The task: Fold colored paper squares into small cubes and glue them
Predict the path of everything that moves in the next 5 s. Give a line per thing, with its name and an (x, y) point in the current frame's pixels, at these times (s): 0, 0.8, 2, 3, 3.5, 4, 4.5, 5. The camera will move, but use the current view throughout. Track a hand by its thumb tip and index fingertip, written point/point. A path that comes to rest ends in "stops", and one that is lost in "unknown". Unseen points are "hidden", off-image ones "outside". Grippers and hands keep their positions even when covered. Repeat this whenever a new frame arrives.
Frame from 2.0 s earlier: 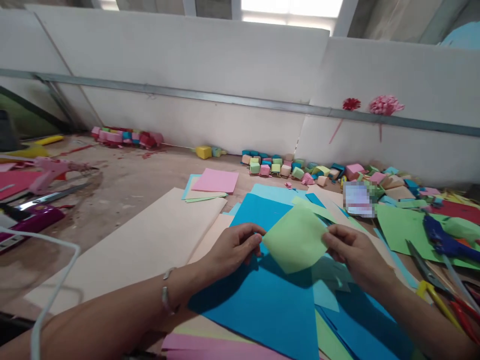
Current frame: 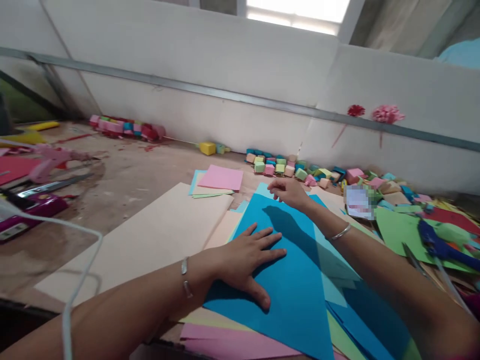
pink paper square: (221, 178) (239, 156) (281, 221) (283, 241) (284, 240) (286, 241) (272, 233) (281, 239)
left hand: (268, 318)/(291, 252) (274, 234)/(271, 225) (254, 213)/(254, 215) (251, 221)/(255, 231) (262, 232)/(258, 232) unknown
right hand: (271, 192)/(265, 193) (271, 165)/(268, 168) (310, 226)/(311, 225) (306, 231)/(309, 237) (310, 231)/(308, 236) (308, 233)/(308, 240) (308, 232)/(307, 238) (307, 228)/(303, 231)

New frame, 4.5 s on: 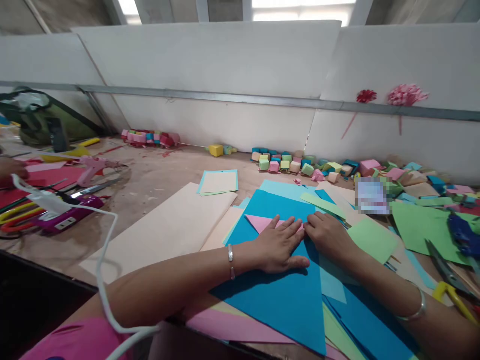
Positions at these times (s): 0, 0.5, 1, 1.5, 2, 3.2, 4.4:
pink paper square: (271, 227) (281, 234) (285, 201) (271, 223) (272, 224) (280, 225) (281, 220)
left hand: (311, 266)/(308, 230) (267, 226)/(268, 217) (257, 197)/(258, 200) (242, 226)/(243, 234) (243, 230)/(246, 238) (272, 245)/(275, 234) (272, 228)/(272, 202)
right hand: (310, 227)/(310, 233) (309, 223)/(306, 226) (320, 212)/(313, 211) (301, 237)/(299, 236) (300, 236)/(301, 238) (302, 246)/(303, 250) (299, 237)/(297, 224)

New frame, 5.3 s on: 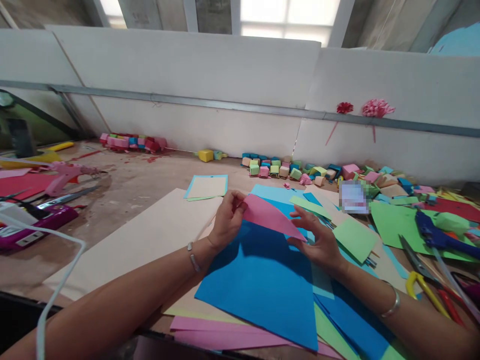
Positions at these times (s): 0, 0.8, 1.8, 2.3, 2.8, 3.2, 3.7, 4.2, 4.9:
pink paper square: (270, 216) (272, 227) (277, 225) (273, 230) (274, 232) (275, 231) (275, 232) (275, 234) (276, 247)
left hand: (244, 205)/(245, 202) (244, 224)/(256, 225) (258, 225)/(257, 224) (257, 231)/(257, 231) (257, 234)/(258, 230) (262, 230)/(259, 231) (263, 235)/(258, 228) (269, 238)/(264, 227) (265, 241)/(265, 239)
right hand: (290, 237)/(293, 209) (295, 232)/(290, 235) (293, 224)/(300, 234) (291, 228)/(296, 231) (292, 225)/(297, 230) (293, 226)/(298, 231) (292, 227)/(297, 231) (291, 229)/(296, 233) (286, 227)/(284, 223)

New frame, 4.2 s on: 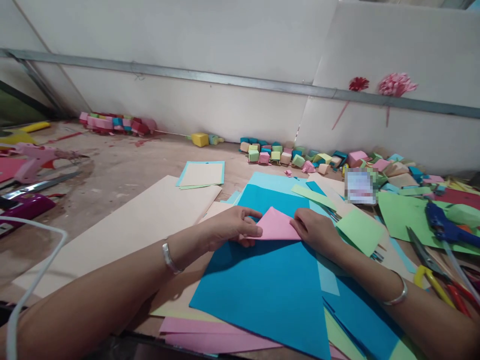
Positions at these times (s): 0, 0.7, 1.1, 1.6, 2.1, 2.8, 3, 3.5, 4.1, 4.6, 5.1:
pink paper square: (275, 226) (277, 241) (278, 255) (279, 259) (282, 224) (278, 225) (278, 225) (281, 226) (279, 225) (291, 229) (284, 229)
left hand: (269, 232)/(264, 219) (265, 235)/(265, 232) (275, 236)/(273, 241) (276, 239)/(273, 244) (260, 223)/(261, 221) (254, 226)/(257, 232) (254, 227)/(255, 233) (266, 241)/(272, 240) (256, 222)/(257, 231) (284, 230)/(291, 222) (285, 229)/(296, 221)
right hand: (292, 220)/(297, 224) (288, 219)/(286, 215) (290, 224)/(288, 232) (288, 221)/(287, 228) (285, 198)/(285, 204) (284, 207)/(284, 211) (282, 206)/(282, 208) (281, 206)/(281, 209) (281, 207)/(280, 209) (287, 201)/(286, 203) (291, 236)/(281, 239)

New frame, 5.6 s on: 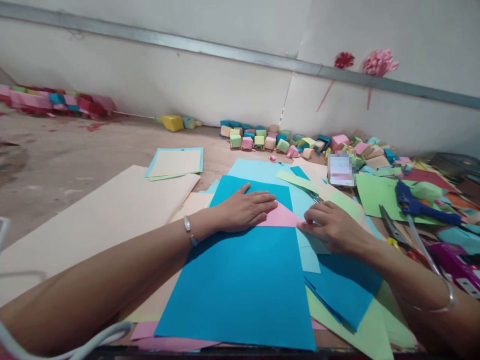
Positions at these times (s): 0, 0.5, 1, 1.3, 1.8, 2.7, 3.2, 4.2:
pink paper square: (276, 216) (276, 215) (274, 214) (275, 216) (267, 214) (270, 210) (268, 210) (291, 193)
left hand: (268, 216)/(279, 208) (268, 216)/(279, 207) (267, 217)/(278, 206) (268, 217)/(279, 207) (261, 196)/(267, 188) (271, 209)/(283, 195) (267, 210)/(283, 193) (249, 171)/(256, 161)
right hand: (305, 228)/(300, 228) (301, 225)/(292, 223) (286, 231)/(276, 227) (303, 232)/(301, 238) (284, 221)/(284, 206) (299, 200)/(290, 193) (291, 218)/(280, 215) (319, 190)/(316, 184)

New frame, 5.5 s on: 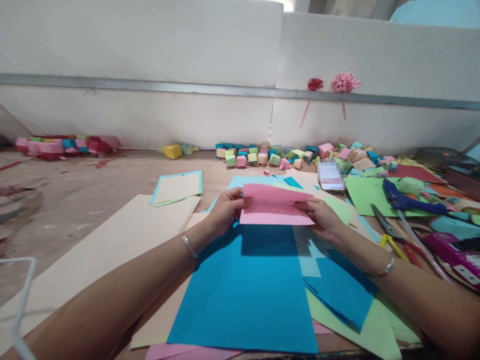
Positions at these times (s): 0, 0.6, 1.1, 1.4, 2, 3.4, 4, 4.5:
pink paper square: (275, 205) (272, 202) (273, 200) (274, 209) (273, 213) (273, 224) (275, 224) (277, 226)
left hand: (254, 205)/(253, 198) (245, 205)/(251, 200) (259, 199)/(254, 192) (256, 202)/(254, 202) (252, 202)/(253, 204) (255, 216)/(256, 220) (271, 216)/(263, 222) (271, 227)/(280, 218)
right hand: (295, 206)/(291, 204) (295, 201)/(291, 199) (297, 199)/(300, 209) (297, 198)/(297, 199) (296, 201)/(297, 206) (292, 212)/(299, 221) stops

